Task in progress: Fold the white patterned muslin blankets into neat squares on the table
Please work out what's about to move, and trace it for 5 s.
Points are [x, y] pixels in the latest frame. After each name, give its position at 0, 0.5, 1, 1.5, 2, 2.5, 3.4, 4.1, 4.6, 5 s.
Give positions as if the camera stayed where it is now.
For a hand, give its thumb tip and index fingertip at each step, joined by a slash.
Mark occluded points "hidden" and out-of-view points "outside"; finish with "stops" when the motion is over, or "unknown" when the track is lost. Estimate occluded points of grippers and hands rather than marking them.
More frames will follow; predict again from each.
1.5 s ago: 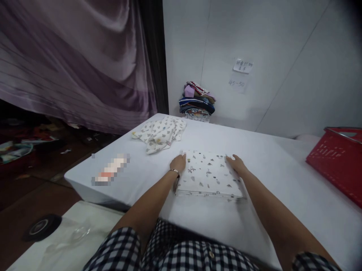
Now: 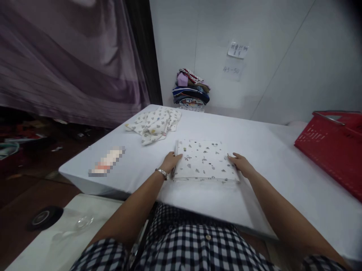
folded white patterned muslin blanket: [204, 160] [207, 162] [208, 163] [208, 163] [215, 163] [222, 157] [210, 160] [205, 161] [203, 167] [204, 168]
left hand: [181, 154]/[175, 152] [186, 153]/[188, 157] [189, 153]/[191, 155] [188, 157]/[187, 158] [196, 153]/[193, 155] [208, 148]/[204, 148] [192, 151]/[190, 152] [179, 162]/[178, 165] [186, 171]/[181, 172] [184, 170]/[181, 174]
right hand: [227, 156]/[232, 153] [223, 156]/[223, 155] [227, 158]/[230, 154] [228, 157]/[230, 153] [234, 156]/[235, 152] [236, 147]/[235, 138] [233, 159]/[236, 155] [203, 163]/[200, 162] [191, 147]/[185, 145] [190, 145]/[184, 145]

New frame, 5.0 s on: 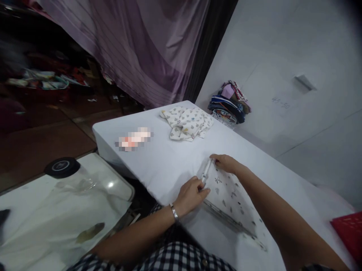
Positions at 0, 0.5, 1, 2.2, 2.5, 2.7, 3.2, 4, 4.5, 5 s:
left hand: [208, 190]/[203, 193] [203, 189]/[201, 193] [205, 190]/[202, 193] [207, 190]/[207, 185] [203, 190]/[202, 185] [201, 188]/[200, 183] [205, 189]/[199, 188] [197, 202]/[201, 188] [197, 197]/[200, 189] [198, 191]/[196, 185]
right hand: [217, 163]/[211, 159] [215, 160]/[211, 161] [213, 160]/[208, 159] [214, 161]/[210, 160] [213, 161]/[209, 159] [212, 160]/[208, 155] [217, 164]/[217, 156] [207, 202]/[203, 193] [206, 201]/[203, 196] [203, 202]/[199, 195]

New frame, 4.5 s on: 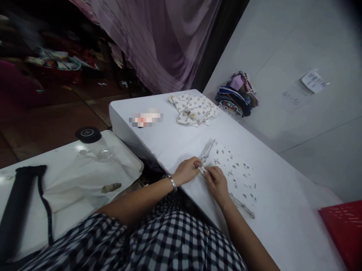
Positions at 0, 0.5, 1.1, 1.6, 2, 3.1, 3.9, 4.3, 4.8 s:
folded white patterned muslin blanket: [230, 173] [230, 171] [229, 169] [227, 170] [224, 170] [225, 167] stops
left hand: [198, 170]/[201, 165] [200, 166]/[198, 162] [206, 162]/[200, 155] [209, 155]/[204, 145] [203, 153]/[200, 145] [203, 153]/[200, 146] [206, 159]/[206, 148] [204, 162]/[210, 162] [201, 163]/[205, 164]
right hand: [206, 173]/[203, 170] [203, 175]/[200, 170] [266, 206]/[261, 202] [249, 200]/[254, 192] [246, 207]/[249, 198] [230, 204]/[230, 193] [224, 196]/[223, 186] [228, 192]/[226, 183] [223, 193]/[218, 185]

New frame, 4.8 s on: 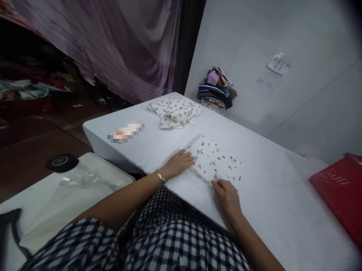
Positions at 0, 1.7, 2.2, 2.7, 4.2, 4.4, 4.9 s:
left hand: [190, 164]/[195, 164] [201, 159]/[200, 148] [202, 141]/[197, 140] [207, 137]/[202, 140] [187, 156]/[195, 158] [184, 156]/[196, 155] [191, 162]/[196, 160]
right hand: [217, 188]/[211, 181] [219, 160]/[221, 153] [244, 168]/[247, 167] [239, 159]/[235, 161] [240, 188]/[237, 179] [245, 187]/[239, 177] [234, 183]/[231, 175]

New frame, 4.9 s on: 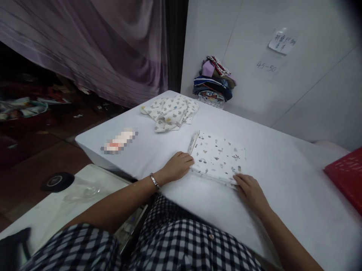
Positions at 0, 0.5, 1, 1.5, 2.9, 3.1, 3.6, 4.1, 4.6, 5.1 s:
left hand: [189, 168]/[195, 165] [196, 172]/[198, 166] [206, 168]/[203, 154] [205, 168]/[202, 153] [198, 136]/[195, 137] [198, 137]/[195, 138] unknown
right hand: [239, 186]/[234, 177] [237, 187]/[234, 175] [225, 166]/[227, 154] [195, 145]/[196, 137] [226, 161]/[229, 153] [226, 162]/[229, 154] [226, 162]/[229, 154] [224, 166]/[227, 157] [203, 169]/[203, 158] [192, 168]/[192, 157]

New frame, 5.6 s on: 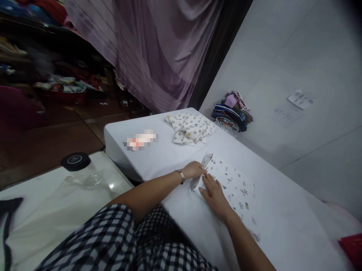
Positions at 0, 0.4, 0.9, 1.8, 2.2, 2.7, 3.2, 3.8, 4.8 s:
folded white patterned muslin blanket: [229, 191] [221, 189] [217, 187] [222, 187] [226, 186] [226, 191] [225, 187] [227, 187] [229, 193]
left hand: [207, 171]/[201, 174] [203, 172]/[201, 173] [202, 173]/[201, 174] [212, 200]/[211, 181] [212, 200]/[210, 181] [221, 192]/[215, 176] [218, 184]/[213, 169] [211, 169]/[202, 161] [217, 171]/[212, 170]
right hand: [201, 189]/[201, 176] [217, 161]/[215, 155] [210, 156]/[209, 155] [211, 158]/[213, 152] [202, 164]/[205, 156] [236, 182]/[239, 174] [241, 196]/[244, 188] [254, 194]/[250, 196] [250, 198]/[253, 194]

